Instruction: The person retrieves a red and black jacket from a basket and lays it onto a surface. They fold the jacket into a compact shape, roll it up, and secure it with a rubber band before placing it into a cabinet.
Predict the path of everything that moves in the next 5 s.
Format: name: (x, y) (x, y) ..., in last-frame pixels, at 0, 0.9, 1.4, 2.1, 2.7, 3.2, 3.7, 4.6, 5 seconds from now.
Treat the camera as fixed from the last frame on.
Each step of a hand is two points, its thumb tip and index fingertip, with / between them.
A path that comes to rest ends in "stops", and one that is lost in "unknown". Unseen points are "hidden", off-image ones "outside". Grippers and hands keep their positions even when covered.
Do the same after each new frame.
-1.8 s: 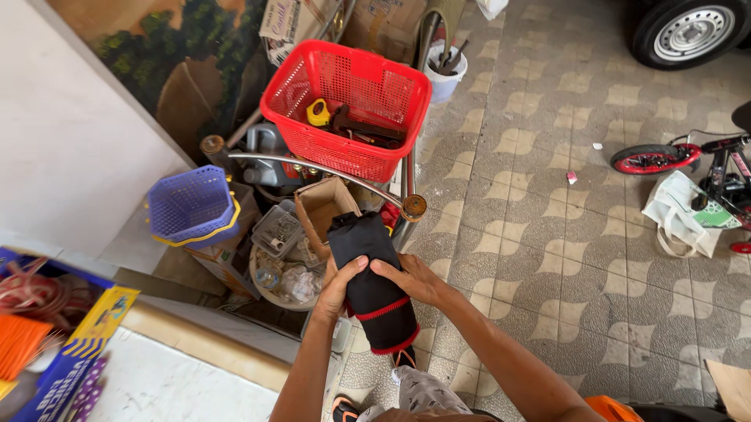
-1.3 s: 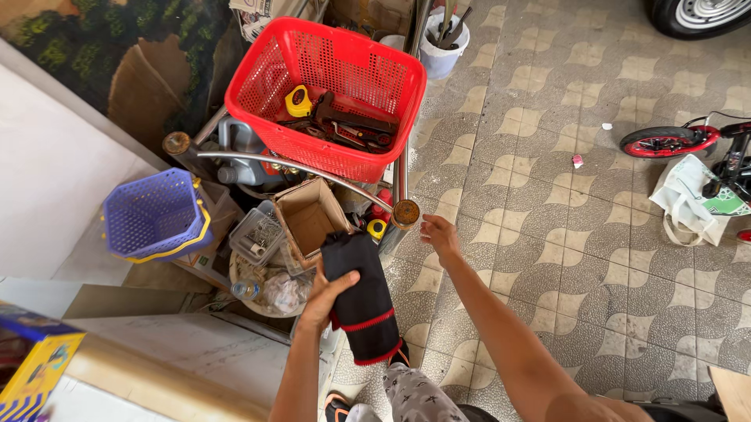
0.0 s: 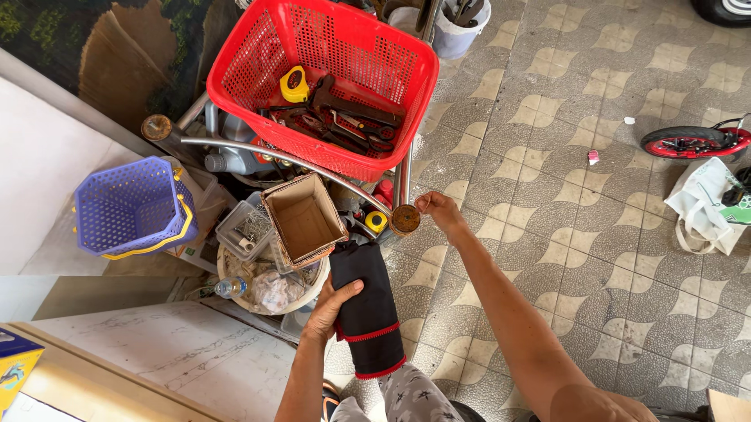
red and black jacket: (366, 308) (360, 317) (302, 349) (264, 341) (329, 306) (362, 305) (364, 296) stops
tan rubber band: (418, 210) (416, 209) (357, 233) (309, 233) (385, 232) (431, 230) (427, 230) (422, 225) (429, 236)
left hand: (360, 286)/(349, 263) (343, 296)/(335, 265) (272, 335)/(274, 286) (220, 327)/(234, 291) (307, 283)/(307, 261) (350, 275)/(351, 255) (354, 267)/(353, 252) stops
right hand: (419, 201)/(419, 204) (424, 211)/(419, 195) (368, 242)/(352, 203) (302, 247)/(306, 219) (446, 229)/(447, 219) (434, 227)/(433, 225) (428, 226)/(430, 227) (424, 219)/(427, 219) (434, 228)/(431, 231)

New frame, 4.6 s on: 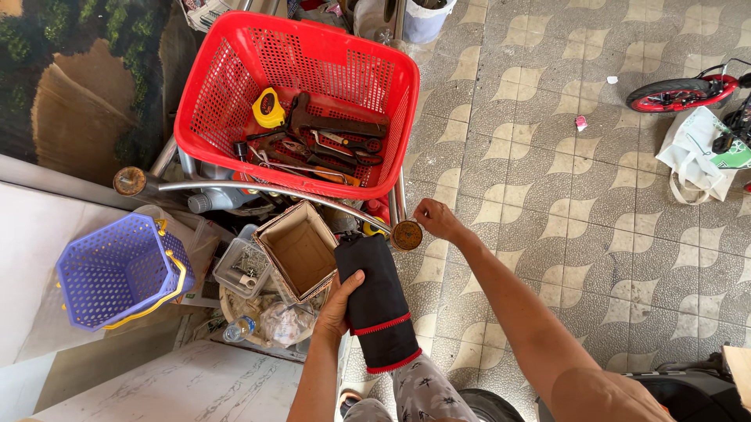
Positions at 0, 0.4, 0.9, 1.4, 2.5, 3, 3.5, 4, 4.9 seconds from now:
red and black jacket: (375, 301) (375, 304) (371, 310) (354, 331) outside outside outside outside outside
tan rubber band: (415, 220) (425, 231) (401, 237) (372, 264) outside outside (253, 387) outside outside
left hand: (361, 273)/(358, 259) (359, 278)/(357, 262) (350, 288)/(351, 271) (319, 315)/(332, 291) outside outside outside/(223, 418) outside outside
right hand: (417, 214)/(419, 214) (428, 222)/(426, 226) (409, 236)/(411, 239) (373, 268)/(365, 267) (232, 413)/(199, 385) outside/(202, 402) (270, 368)/(273, 378) outside outside

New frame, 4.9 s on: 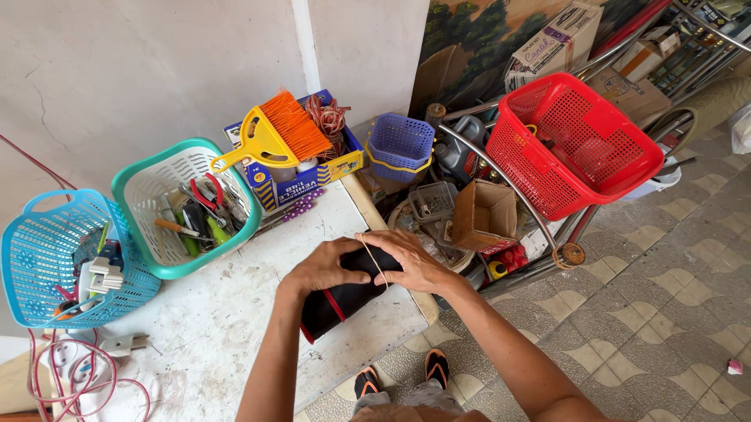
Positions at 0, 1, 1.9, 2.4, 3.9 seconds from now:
red and black jacket: (344, 290) (349, 268) (363, 282) (371, 291) (391, 284)
tan rubber band: (374, 261) (356, 261) (373, 281) (370, 308) (400, 275)
left hand: (372, 285)/(365, 247) (362, 270)/(347, 217) (342, 271)/(376, 246) (339, 298)/(370, 260) (393, 282)/(395, 256)
right hand: (378, 286)/(358, 237) (379, 298)/(378, 285) (437, 255)/(440, 257) (407, 262)/(406, 252) (401, 243)/(406, 254)

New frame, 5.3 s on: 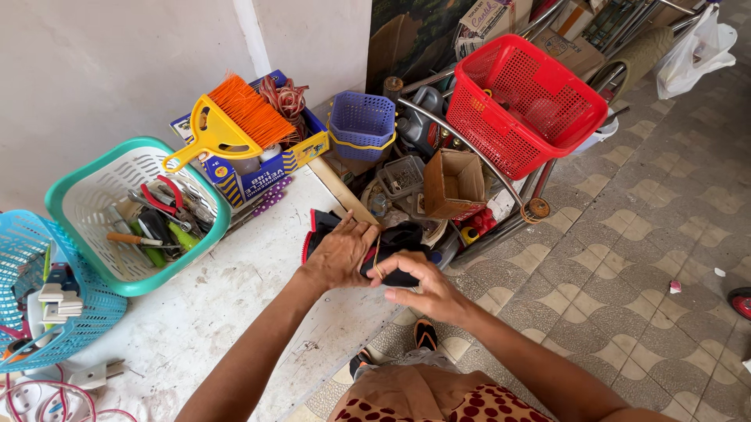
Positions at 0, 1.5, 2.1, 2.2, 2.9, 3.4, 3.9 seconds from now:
red and black jacket: (373, 250) (375, 249) (383, 275) (377, 284) (327, 279) (308, 277) (319, 279)
tan rubber band: (377, 256) (376, 278) (363, 267) (361, 269) (344, 222) (345, 285) (339, 227)
left hand: (368, 288)/(376, 224) (341, 270)/(366, 216) (338, 267)/(361, 239) (346, 227)/(359, 228) (325, 228)/(329, 228) (309, 220)/(303, 236) (315, 214)/(314, 227)
right hand: (386, 295)/(376, 277) (427, 218)/(421, 211) (406, 216)/(384, 216) (399, 216)/(377, 216) (341, 214)/(330, 213) (357, 198)/(353, 213) (352, 256)/(333, 213)

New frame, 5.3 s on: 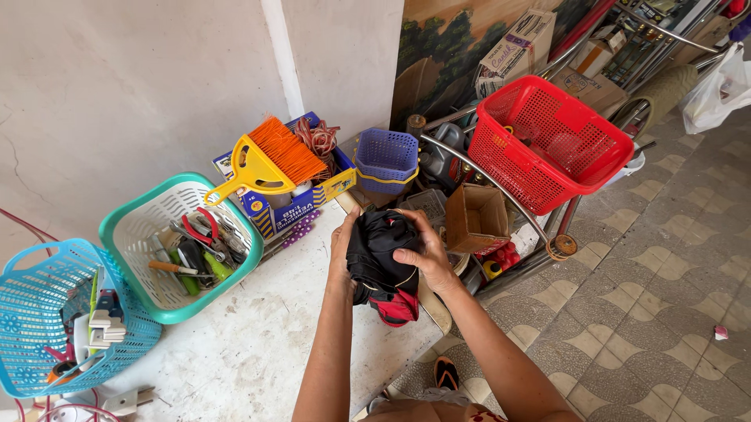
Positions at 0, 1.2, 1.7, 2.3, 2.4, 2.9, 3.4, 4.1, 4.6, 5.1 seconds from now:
red and black jacket: (384, 261) (384, 261) (379, 256) (340, 284) (335, 284) (334, 285) (329, 279) (332, 277) (334, 271) (321, 267)
left hand: (354, 208)/(372, 221) (366, 248)/(338, 220) (337, 241)/(311, 220) (289, 301)/(280, 321) (333, 307)/(319, 298) (404, 306)/(377, 289) (406, 308)/(383, 293) (409, 298)/(381, 294) (407, 292)/(373, 285) (374, 284)/(356, 278)
right hand: (394, 256)/(394, 214) (404, 235)/(439, 211) (412, 253)/(437, 207) (381, 273)/(415, 223) (377, 278)/(413, 229) (398, 292)/(398, 232) (413, 283)/(392, 280) (422, 280)/(392, 276) (404, 272)/(386, 264) (387, 270)/(370, 258)

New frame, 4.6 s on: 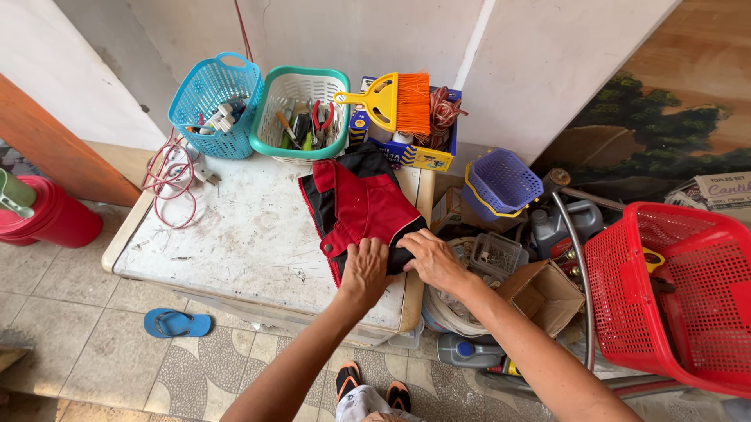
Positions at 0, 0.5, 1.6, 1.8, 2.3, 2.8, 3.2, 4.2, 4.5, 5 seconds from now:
red and black jacket: (361, 215) (357, 205) (357, 208) (356, 212) (351, 204) (362, 220) (360, 215) (381, 229) (410, 255) (440, 279)
left hand: (397, 281)/(379, 251) (384, 255)/(376, 239) (381, 253)/(368, 229) (375, 247)/(363, 225) (368, 251)/(363, 215) (373, 257)/(359, 224) (366, 255)/(356, 212) (379, 257)/(370, 222) (402, 272)/(417, 251) (424, 318)/(447, 237)
right hand: (408, 264)/(400, 245) (396, 249)/(391, 228) (390, 244)/(377, 214) (388, 247)/(377, 212) (381, 238)/(372, 214) (389, 239)/(373, 213) (374, 234)/(368, 211) (402, 235)/(415, 220) (426, 254)/(433, 232) (435, 265)/(476, 255)

